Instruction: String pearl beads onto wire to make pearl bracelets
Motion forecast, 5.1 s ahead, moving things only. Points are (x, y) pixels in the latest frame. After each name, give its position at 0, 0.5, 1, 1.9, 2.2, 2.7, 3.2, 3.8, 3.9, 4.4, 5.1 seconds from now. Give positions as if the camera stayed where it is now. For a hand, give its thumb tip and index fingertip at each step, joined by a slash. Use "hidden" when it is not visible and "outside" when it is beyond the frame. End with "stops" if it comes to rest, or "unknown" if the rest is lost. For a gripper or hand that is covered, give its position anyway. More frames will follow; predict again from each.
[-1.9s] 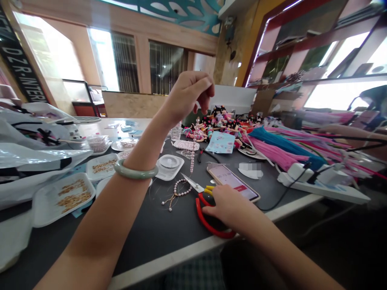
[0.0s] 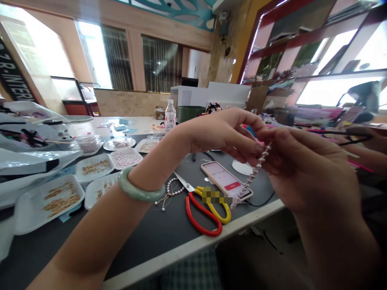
pearl bead strand on wire: (254, 172) (254, 171) (242, 159) (228, 156) (222, 157) (216, 158) (210, 162) stops
left hand: (268, 151)/(269, 142) (274, 141)/(279, 144) (270, 139)/(270, 141) (257, 143)/(256, 142) (255, 149)/(255, 149) (249, 150)/(245, 149) (249, 149)/(234, 148) (243, 147)/(237, 152) (244, 148)/(236, 152) (242, 151)/(239, 150) (242, 150)/(236, 149)
right hand: (274, 132)/(267, 130) (280, 131)/(274, 127) (278, 132)/(272, 128) (286, 124)/(281, 123) (271, 129)/(279, 121) (259, 136)/(264, 131) (254, 144)/(257, 144) (249, 149)/(256, 150) (249, 147)/(256, 148) (247, 150)/(258, 156) (242, 152)/(251, 148)

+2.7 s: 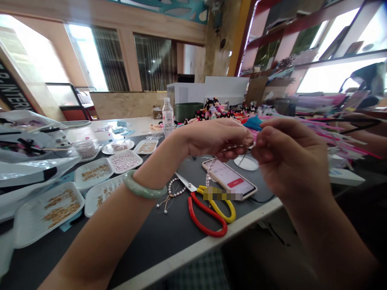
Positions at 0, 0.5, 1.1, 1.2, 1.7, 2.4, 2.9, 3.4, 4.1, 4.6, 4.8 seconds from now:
pearl bead strand on wire: (216, 158) (209, 162) (206, 159) (206, 159) (207, 160) (208, 161) (206, 162) (207, 160) (209, 158) stops
left hand: (251, 147)/(246, 146) (251, 146)/(235, 146) (244, 145)/(238, 150) (245, 146)/(236, 150) (243, 149)/(240, 147) (243, 148)/(236, 147) (244, 148)/(235, 148) (244, 146)/(238, 146) (241, 148)/(237, 146) stops
right hand: (261, 132)/(266, 125) (256, 141)/(259, 140) (251, 146)/(258, 147) (251, 144)/(258, 145) (248, 148)/(261, 154) (243, 150)/(253, 146) (238, 150)/(246, 147) (241, 144)/(245, 143) (246, 143)/(241, 140) (249, 144)/(240, 135) (248, 145)/(245, 131)

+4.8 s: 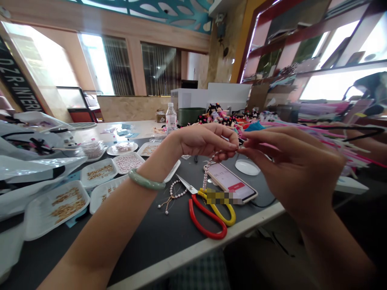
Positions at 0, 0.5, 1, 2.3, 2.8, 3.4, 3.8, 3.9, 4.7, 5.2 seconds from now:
pearl bead strand on wire: (211, 160) (211, 160) (212, 159) (212, 160) (213, 161) (218, 165) stops
right hand: (247, 149)/(243, 136) (246, 150)/(244, 141) (251, 149)/(245, 145) (244, 146)/(243, 146) (246, 146)/(243, 146) (248, 142)/(243, 141) (248, 142)/(246, 140) (249, 143)/(246, 140) (249, 144)/(242, 139) (248, 146)/(247, 136)

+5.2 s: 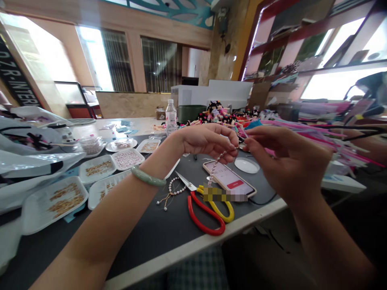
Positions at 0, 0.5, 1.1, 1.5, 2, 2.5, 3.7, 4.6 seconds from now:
right hand: (249, 143)/(247, 132) (250, 142)/(246, 140) (251, 144)/(244, 145) (251, 146)/(242, 145) (244, 153)/(238, 150) (248, 148)/(243, 147) (247, 150)/(241, 150) (243, 153)/(240, 155)

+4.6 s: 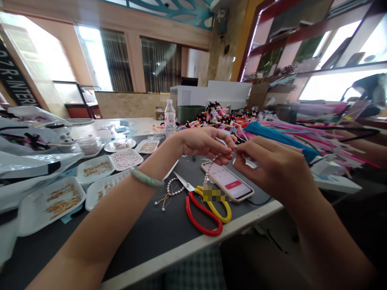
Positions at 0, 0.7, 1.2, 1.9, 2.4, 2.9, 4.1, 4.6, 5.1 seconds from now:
left hand: (231, 154)/(235, 150) (230, 151)/(231, 148) (231, 153)/(230, 150) (231, 155)/(229, 152) (230, 154)/(231, 151) (230, 154)/(231, 151) (228, 153)/(227, 151) (230, 154)/(232, 151) (229, 159)/(229, 159)
right hand: (240, 154)/(237, 156) (240, 151)/(238, 153) (238, 150)/(236, 152) (235, 152)/(233, 156) (238, 150)/(236, 153) (232, 151)/(235, 157) (234, 148)/(237, 152) (232, 155)/(238, 163) (229, 158)/(235, 169)

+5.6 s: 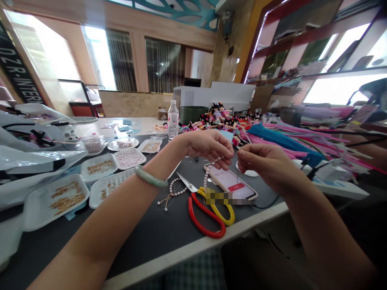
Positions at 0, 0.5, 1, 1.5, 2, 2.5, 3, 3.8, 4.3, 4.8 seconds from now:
pearl bead strand on wire: (210, 165) (209, 165) (217, 160) (221, 153) (216, 142) (214, 144) (215, 146) (208, 145) (211, 145) (212, 144)
left hand: (235, 159)/(233, 158) (233, 156)/(231, 155) (233, 147)/(233, 147) (231, 139)/(230, 138) (226, 130)/(224, 131) (224, 131)/(225, 130) (225, 131)/(225, 133) (218, 128)/(215, 128) stops
right hand: (235, 154)/(240, 164) (234, 150)/(236, 159) (243, 139)/(237, 153) (231, 138)/(229, 143) (225, 125)/(224, 129) (225, 124)/(224, 129) (226, 123)/(224, 128) (215, 132)/(218, 126) (218, 132)/(220, 127) (219, 131)/(222, 127)

